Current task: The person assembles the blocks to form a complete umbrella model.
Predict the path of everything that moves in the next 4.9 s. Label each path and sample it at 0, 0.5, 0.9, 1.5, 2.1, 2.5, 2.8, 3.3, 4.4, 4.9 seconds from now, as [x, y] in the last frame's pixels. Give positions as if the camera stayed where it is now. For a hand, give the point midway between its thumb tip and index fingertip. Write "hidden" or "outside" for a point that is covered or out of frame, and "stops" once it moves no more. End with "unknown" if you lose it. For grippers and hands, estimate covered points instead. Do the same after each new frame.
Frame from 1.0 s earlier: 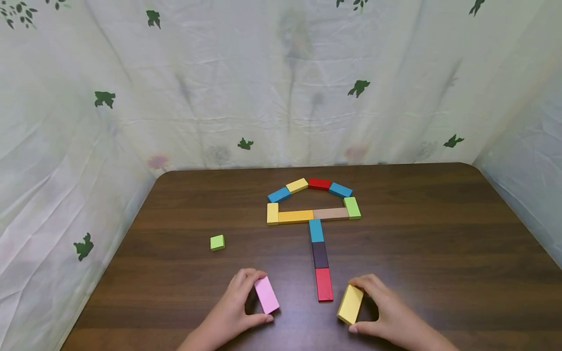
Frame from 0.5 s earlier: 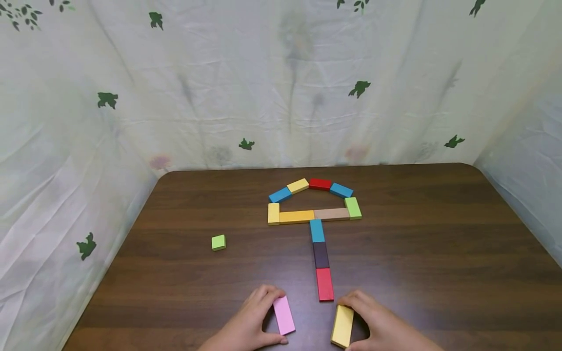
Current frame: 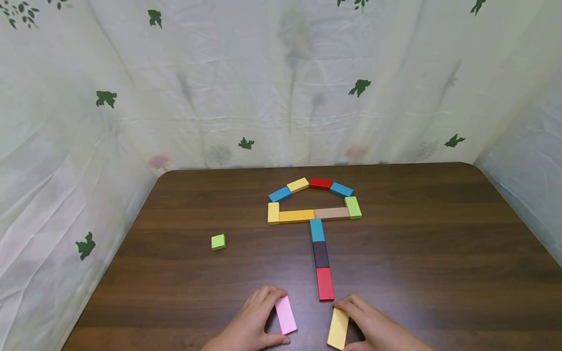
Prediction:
pink rectangular block: [285, 315] [287, 314] [290, 310] [291, 310] [291, 309] [291, 309] [290, 309] [291, 308] [290, 304] [289, 304]
yellow rectangular block: [338, 329] [332, 330] [326, 328] [321, 324] [320, 319] stops
left hand: [281, 317] [282, 315] [286, 310] [287, 311] [287, 311] [287, 310] [287, 310] [287, 309] [287, 304] [259, 264]
right hand: [327, 326] [324, 324] [321, 322] [319, 318] [318, 316] [317, 315] [314, 311] stops

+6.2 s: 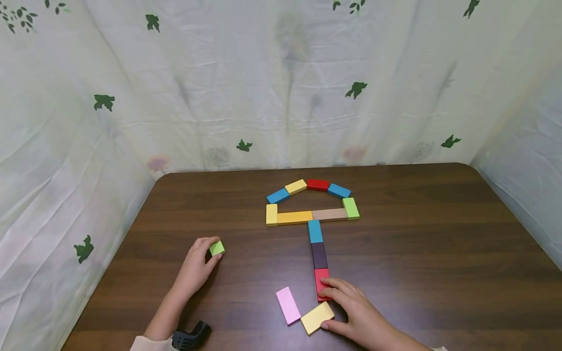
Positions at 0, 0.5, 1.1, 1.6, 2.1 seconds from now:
small green square block: [217, 249] [234, 249] [268, 269] [271, 275] [274, 276]
left hand: [213, 246] [231, 248] [265, 267] [269, 275] [269, 273]

